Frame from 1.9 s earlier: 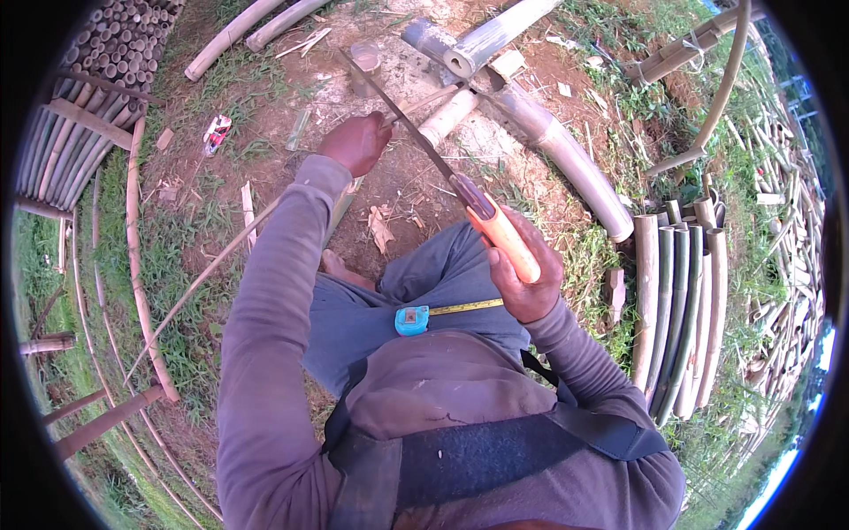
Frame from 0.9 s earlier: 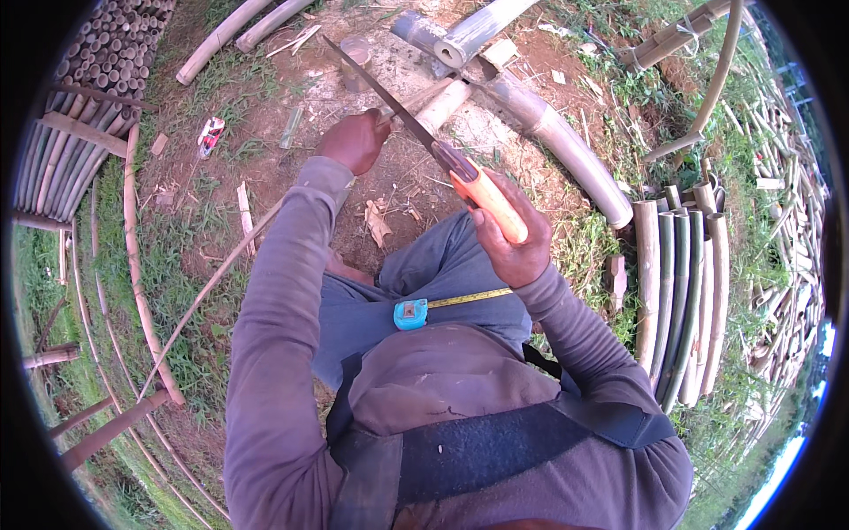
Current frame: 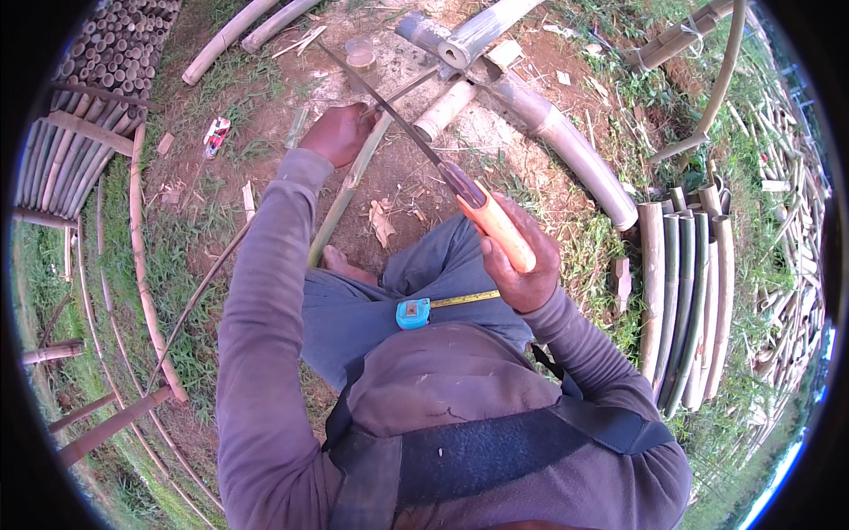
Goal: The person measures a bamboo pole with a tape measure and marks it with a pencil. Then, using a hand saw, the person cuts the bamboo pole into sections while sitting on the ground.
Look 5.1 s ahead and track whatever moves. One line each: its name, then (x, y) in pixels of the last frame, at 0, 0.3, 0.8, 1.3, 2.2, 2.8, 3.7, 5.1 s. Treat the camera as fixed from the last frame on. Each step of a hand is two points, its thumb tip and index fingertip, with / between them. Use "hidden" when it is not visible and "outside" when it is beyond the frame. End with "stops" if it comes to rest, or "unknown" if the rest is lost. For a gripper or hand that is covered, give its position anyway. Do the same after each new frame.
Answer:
hand saw with orange handle: (440, 166) (436, 147) (436, 135) (548, 200) (515, 194) stops
long thin bamboo strip: (239, 238) (234, 246) (256, 248) (409, 191) (212, 341) (269, 278) (267, 285) (284, 299)
left hand: (376, 114)/(364, 124) (375, 107)/(363, 122) (407, 141)/(394, 147) (422, 219)/(426, 189) (684, 498)/(722, 447) (366, 229)/(359, 211) (350, 235)/(325, 234) (379, 248)/(376, 228)
right hand: (479, 235)/(494, 190) (479, 230)/(492, 187) (470, 220)/(490, 174) (532, 259)/(548, 235) (573, 274)/(565, 252) (471, 234)/(481, 210) (411, 182)/(422, 143) (415, 236)/(415, 211)

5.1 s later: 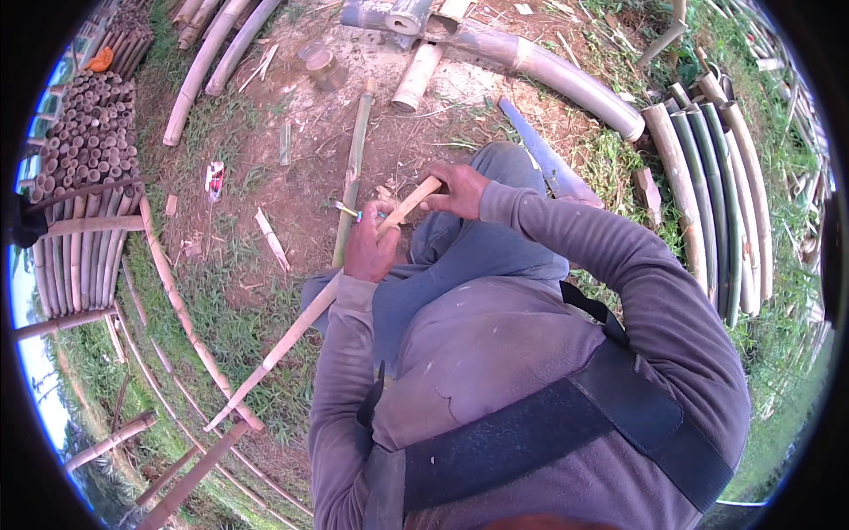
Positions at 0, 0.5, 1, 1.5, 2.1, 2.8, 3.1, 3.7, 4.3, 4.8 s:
long thin bamboo strip: (318, 305) (292, 311) (302, 310) (308, 313) (320, 235) (322, 300) (362, 262) (428, 190) (598, 73) (579, 36)
left hand: (393, 230)/(385, 212) (368, 228)/(366, 207) (378, 219)/(372, 216) (357, 274)/(336, 251) (376, 187)/(358, 147) (349, 291)/(311, 280) (378, 271)/(356, 255) (402, 245)/(379, 224) (391, 259)/(380, 248) (347, 272)/(326, 263)
right hand: (424, 208)/(417, 185) (462, 181)/(467, 184) (506, 148)/(502, 147) (565, 214)/(576, 203) (519, 167)/(523, 158) (545, 90)/(530, 94) (568, 108)/(582, 94) (522, 206)/(537, 183) (612, 186)/(625, 190) (390, 98)/(400, 73)

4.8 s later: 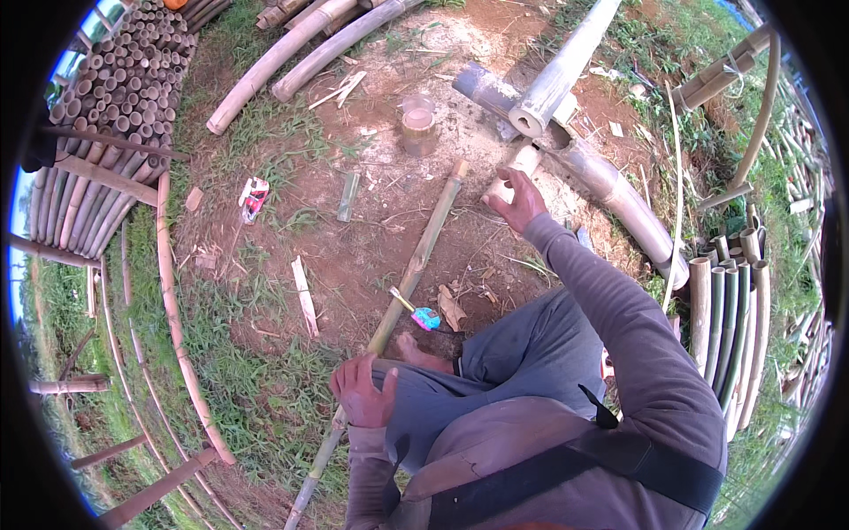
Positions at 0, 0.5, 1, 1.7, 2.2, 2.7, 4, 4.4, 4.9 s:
clear plastic drinking cup: (417, 114) (420, 112) (443, 118) (689, 346) (663, 382) (665, 377) (729, 343) (780, 421) hidden
short bamboo cup holder: (418, 136) (417, 137) (434, 141) (667, 338) (645, 374) (644, 369) (710, 400) stops
left hand: (395, 372)/(373, 356) (399, 391)/(368, 376) (393, 387)/(364, 371) (362, 370)/(339, 353) (357, 370)/(331, 352) (357, 370)/(328, 353) (364, 379)/(339, 362) stops
right hand: (489, 198)/(504, 171) (404, 135)/(435, 113) (425, 144)/(457, 109) (664, 337)/(691, 342) (647, 371)/(664, 382) (652, 365)/(664, 380) (699, 346)/(725, 315) (735, 425)/(766, 365) (743, 493)/(771, 457)

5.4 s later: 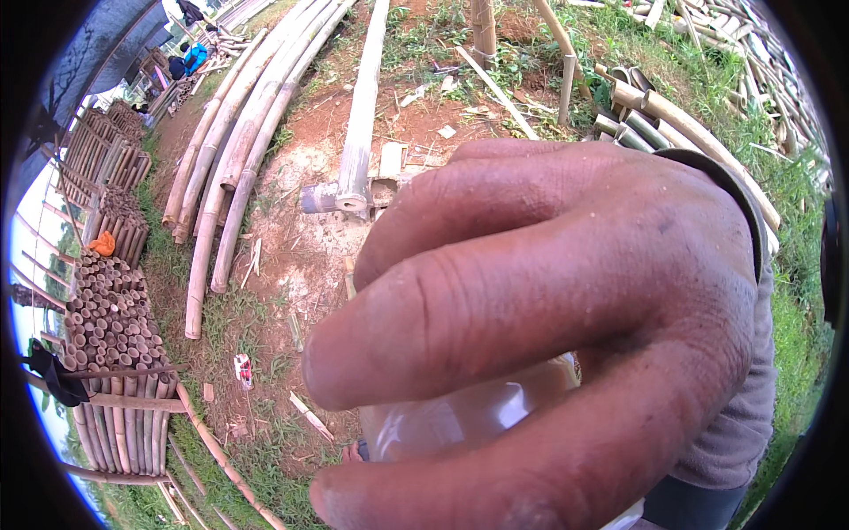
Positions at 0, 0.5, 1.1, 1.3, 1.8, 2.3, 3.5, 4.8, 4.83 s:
clear plastic drinking cup: (478, 424) (463, 494) (609, 418) (608, 232) (652, 221) (665, 262) stops
long thick grey-green bamboo pole: (363, 106) (363, 106) (363, 106) (363, 106) (363, 106) (363, 106) (363, 106) (361, 207) (357, 221)
right hand: (508, 457)/(361, 403) (508, 504)/(331, 466) (578, 401)/(447, 341) (573, 294)/(523, 183) (633, 230)/(651, 214) (649, 267)/(668, 266) (459, 305)/(470, 280) stops

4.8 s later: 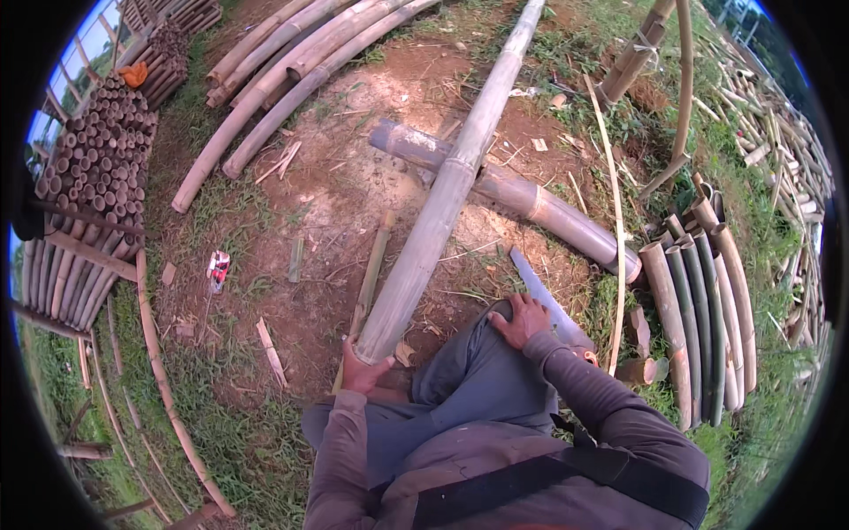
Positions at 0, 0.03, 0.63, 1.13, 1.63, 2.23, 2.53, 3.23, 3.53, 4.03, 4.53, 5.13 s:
hand saw with orange handle: (554, 311) (554, 311) (554, 311) (554, 311) (554, 311) (558, 321) (558, 325) (561, 375) stops
long thin bamboo strip: (617, 212) (617, 212) (617, 212) (617, 212) (617, 212) (617, 212) (617, 212) (628, 279) (633, 279) (605, 169) (482, 317) (525, 366)
long thick grey-green bamboo pole: (458, 172) (449, 184) (451, 215) (313, 248) (347, 274) (368, 204) (378, 187) (373, 206) (378, 215) (372, 231) (428, 276) (428, 276)
left hand: (398, 349)/(367, 325) (393, 364)/(360, 339) (394, 380)/(361, 353) (241, 470)/(240, 426) (253, 464)/(262, 450) (240, 432)/(265, 430) (243, 411)/(266, 413) (263, 402)/(279, 403) (272, 407)/(286, 405) (265, 404)/(269, 394) (307, 421)/(263, 422) (358, 448)/(337, 444)
right hand: (492, 313)/(509, 295) (490, 312)/(507, 294) (433, 216)/(434, 218) (248, 387)/(258, 375) (363, 299)/(369, 302) (553, 360)/(568, 345) (556, 370)/(562, 360) (586, 385)/(606, 379) (595, 380)/(596, 386) (620, 369)/(630, 359) (657, 354)/(678, 340) (694, 289)/(737, 273)

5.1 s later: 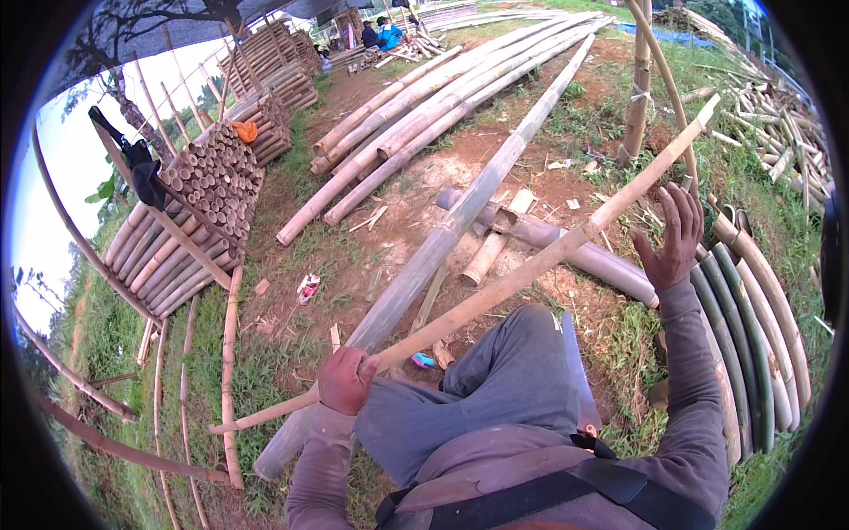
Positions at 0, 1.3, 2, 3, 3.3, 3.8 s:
hand saw with orange handle: (578, 371) (576, 361) (572, 377) (459, 269) (278, 369) (272, 493)
long thin bamboo strip: (497, 291) (251, 429) stops
left hand: (378, 359)/(364, 361) (317, 482)/(309, 490) (323, 456)/(303, 456) (456, 344)/(442, 326) (291, 398)/(296, 401) (288, 484)/(294, 491)
right hand: (635, 232)/(659, 199) (567, 357)/(567, 361) (569, 380)/(587, 373) (472, 279)/(473, 282) (544, 276)/(561, 259) (582, 276)/(591, 241)

